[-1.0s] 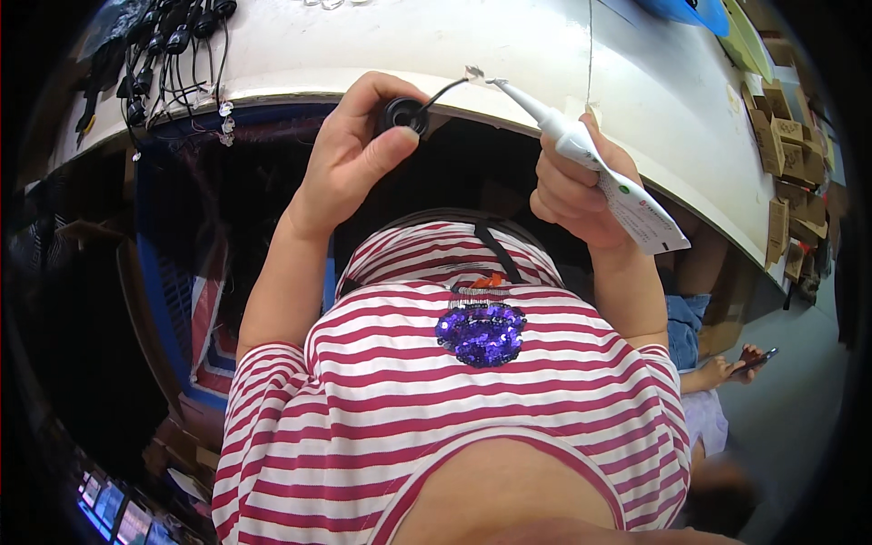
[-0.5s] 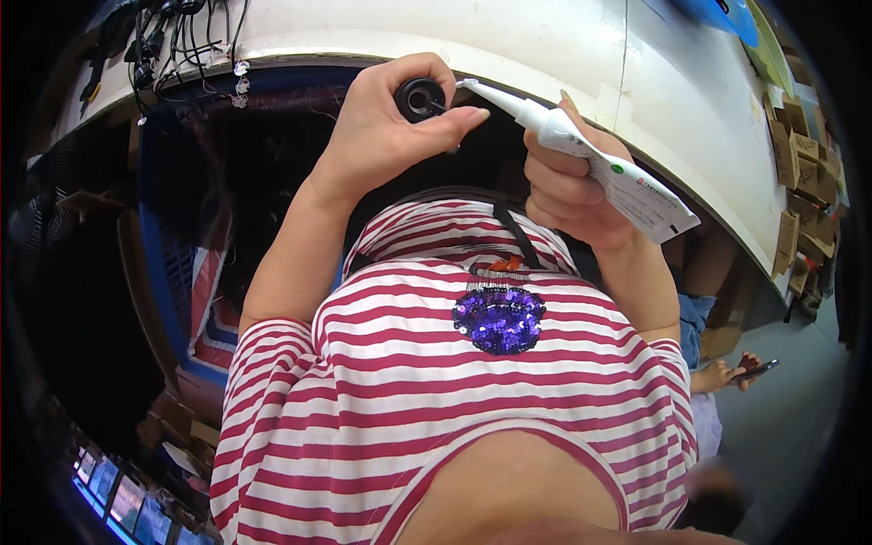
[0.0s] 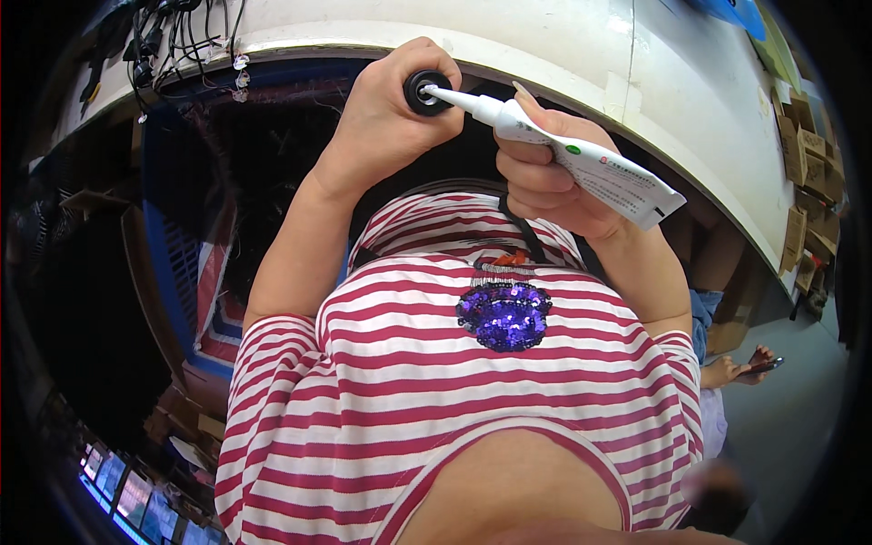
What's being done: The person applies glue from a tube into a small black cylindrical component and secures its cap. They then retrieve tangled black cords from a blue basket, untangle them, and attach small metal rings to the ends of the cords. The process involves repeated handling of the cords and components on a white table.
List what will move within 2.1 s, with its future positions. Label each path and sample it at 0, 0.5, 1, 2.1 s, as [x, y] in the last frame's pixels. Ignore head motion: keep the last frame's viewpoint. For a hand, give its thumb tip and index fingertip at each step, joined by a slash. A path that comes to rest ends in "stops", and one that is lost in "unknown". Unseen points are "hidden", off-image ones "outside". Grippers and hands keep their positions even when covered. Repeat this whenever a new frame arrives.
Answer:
white glue tube: [565, 150] [528, 160] [552, 148] outside
left hand: [457, 114]/[451, 94] [452, 117]/[447, 92] [462, 113]/[447, 89] [450, 114]/[468, 54]
right hand: [529, 87]/[549, 154] [494, 100]/[483, 142] [500, 90]/[505, 140] outside

